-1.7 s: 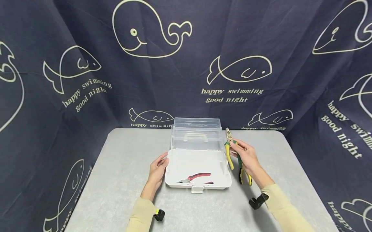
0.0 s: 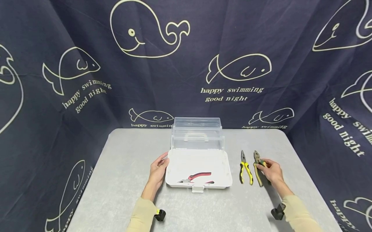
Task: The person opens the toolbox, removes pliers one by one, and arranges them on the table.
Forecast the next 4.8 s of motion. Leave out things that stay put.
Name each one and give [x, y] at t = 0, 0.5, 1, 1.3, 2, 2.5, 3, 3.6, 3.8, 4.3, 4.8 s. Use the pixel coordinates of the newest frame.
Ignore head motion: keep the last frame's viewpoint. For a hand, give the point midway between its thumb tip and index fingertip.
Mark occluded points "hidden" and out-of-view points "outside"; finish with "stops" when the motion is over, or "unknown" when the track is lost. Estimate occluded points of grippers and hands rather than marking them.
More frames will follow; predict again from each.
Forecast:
right hand: [264, 164] [265, 164] [262, 159] [253, 156] [230, 157] [212, 165] [200, 172] [193, 177] [193, 178] [193, 180] [195, 182]

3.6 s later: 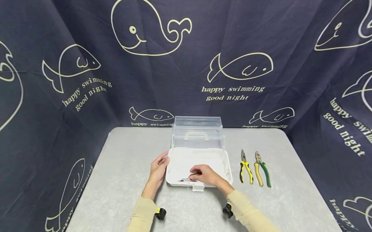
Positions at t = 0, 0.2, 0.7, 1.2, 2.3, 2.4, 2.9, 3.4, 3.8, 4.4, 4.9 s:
red and black pliers: [194, 178] [193, 178] [193, 178] [194, 178] [215, 162] [217, 161] [232, 159] [250, 157] [262, 161] [280, 168] [279, 174]
right hand: [194, 176] [194, 178] [193, 179] [196, 181] [213, 160] [217, 158] [234, 153] [252, 152] [265, 155] [284, 163] [283, 170]

